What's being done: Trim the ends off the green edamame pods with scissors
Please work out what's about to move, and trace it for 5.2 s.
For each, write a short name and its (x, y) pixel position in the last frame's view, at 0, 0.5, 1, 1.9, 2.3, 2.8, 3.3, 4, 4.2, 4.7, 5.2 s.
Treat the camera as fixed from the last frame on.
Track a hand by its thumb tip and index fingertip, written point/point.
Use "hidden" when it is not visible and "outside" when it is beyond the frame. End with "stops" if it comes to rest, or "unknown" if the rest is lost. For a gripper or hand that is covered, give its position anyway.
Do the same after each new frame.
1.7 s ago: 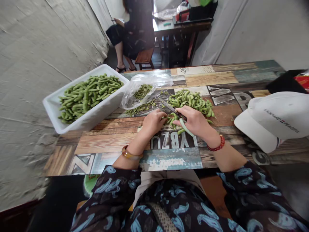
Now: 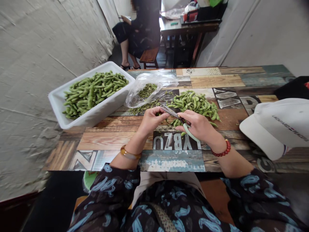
scissors with pale green handles: (182, 121) (187, 118) (182, 118) (191, 114) (189, 114) (189, 114) (185, 119) (186, 119) (187, 116) (184, 118) (185, 119)
small handful of green edamame pods: (160, 114) (164, 112) (158, 115) (160, 118) (163, 117) (166, 114) (162, 115) (163, 113) (163, 116) (160, 118) (164, 119)
left hand: (171, 114)/(168, 116) (170, 113)/(165, 113) (166, 110)/(160, 111) (167, 113)/(165, 110) (174, 121)/(174, 121) (173, 116)/(171, 115) (173, 115)/(170, 115) (171, 113)/(167, 113) (170, 111)/(164, 112) (168, 112)/(164, 110) (172, 115)/(170, 114)
right hand: (176, 129)/(176, 118) (177, 123)/(178, 113) (175, 129)/(177, 114) (181, 119)/(183, 109) (181, 119)/(183, 110) (181, 120)/(183, 109) (178, 130)/(177, 114) (179, 124)/(179, 114) (179, 122)/(181, 112) (178, 129)/(178, 114) (178, 127)/(178, 115)

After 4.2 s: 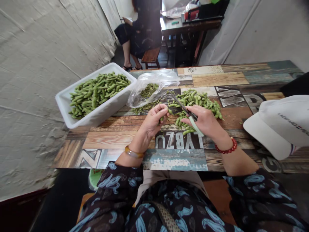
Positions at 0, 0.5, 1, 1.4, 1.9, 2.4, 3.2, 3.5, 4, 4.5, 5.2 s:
left hand: (171, 110)/(166, 111) (169, 111)/(165, 109) (173, 114)/(171, 113) (172, 110)/(166, 114) (174, 124)/(180, 121) (172, 109)/(171, 112) (177, 117)/(175, 116) (177, 117)/(175, 116) (168, 108)/(165, 109) (170, 111)/(166, 110) (170, 111)/(167, 112)
right hand: (181, 120)/(182, 111) (179, 128)/(179, 113) (179, 126)/(179, 114) (184, 115)/(186, 104) (184, 116)/(186, 106) (183, 118)/(184, 108) (179, 131)/(178, 116) (180, 128)/(179, 118) (181, 123)/(182, 112) (178, 127)/(178, 113) (178, 126)/(179, 113)

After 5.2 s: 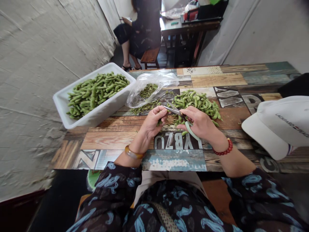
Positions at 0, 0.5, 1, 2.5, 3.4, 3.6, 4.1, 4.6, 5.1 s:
scissors with pale green handles: (184, 117) (184, 117) (199, 106) (192, 109) (190, 113) (188, 114) (184, 116) stops
small handful of green edamame pods: (160, 119) (162, 117) (163, 119) (178, 116) (170, 114) (169, 113) (163, 112) stops
left hand: (169, 112)/(166, 112) (168, 108)/(165, 110) (170, 110)/(166, 111) (184, 117)/(181, 119) (177, 115)/(178, 115) (174, 111)/(177, 112) (175, 112)/(170, 113) (177, 114)/(172, 114) (175, 113)/(170, 113)
right hand: (177, 127)/(178, 114) (178, 125)/(178, 115) (190, 110)/(192, 101) (185, 115)/(182, 106) (181, 121)/(182, 109) (181, 122)/(181, 110) (179, 124)/(177, 111) (176, 127)/(176, 113) (177, 124)/(176, 113)

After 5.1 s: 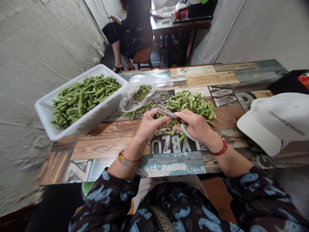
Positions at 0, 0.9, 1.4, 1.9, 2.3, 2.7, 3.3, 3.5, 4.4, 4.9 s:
scissors with pale green handles: (179, 120) (179, 118) (180, 118) (180, 119) (181, 119) (188, 112) (188, 112) (187, 111) (182, 120) (181, 120)
small handful of green edamame pods: (160, 116) (152, 119) (158, 120) (160, 121) (159, 121) (165, 122) (166, 123) (163, 119) (159, 117) (159, 117)
left hand: (171, 117)/(166, 116) (159, 109)/(156, 107) (167, 113)/(166, 113) (169, 114)/(167, 115) (167, 111)/(163, 116) (175, 125)/(173, 124) (171, 125)/(171, 126) (170, 117)/(168, 119) stops
right hand: (174, 128)/(172, 116) (174, 128)/(173, 113) (175, 125)/(173, 113) (173, 128)/(172, 114) (175, 126)/(173, 115) (181, 117)/(182, 107) (180, 117)/(181, 107) (180, 118)/(181, 107) (176, 129)/(175, 117) (175, 131)/(175, 117)

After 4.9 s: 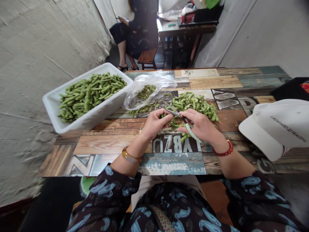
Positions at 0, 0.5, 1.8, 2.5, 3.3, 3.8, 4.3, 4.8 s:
scissors with pale green handles: (183, 120) (185, 121) (183, 119) (187, 116) (194, 111) (239, 91) (251, 87) (236, 91)
left hand: (175, 116)/(172, 117) (174, 117)/(172, 118) (170, 113)/(165, 113) (166, 112)/(162, 112) (90, 75)/(82, 73) (186, 116)/(189, 108) (218, 122)/(218, 114) (181, 113)/(183, 110)
right hand: (178, 131)/(178, 117) (180, 129)/(178, 118) (176, 129)/(177, 116) (180, 122)/(182, 112) (186, 115)/(188, 106) (229, 91)/(230, 83) (238, 90)/(240, 78) (224, 94)/(228, 84)

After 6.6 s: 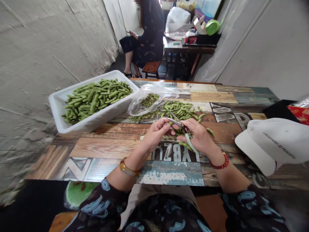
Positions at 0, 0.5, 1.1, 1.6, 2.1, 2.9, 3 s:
green edamame pod: (170, 123) (167, 128) (168, 129) (166, 123) (168, 127) (166, 127) (166, 127)
left hand: (173, 125)/(174, 126) (173, 127)/(174, 126) (176, 129)/(176, 131) (172, 125)/(169, 126) (170, 125)/(166, 124) (175, 129)/(175, 129) (174, 128)/(174, 128)

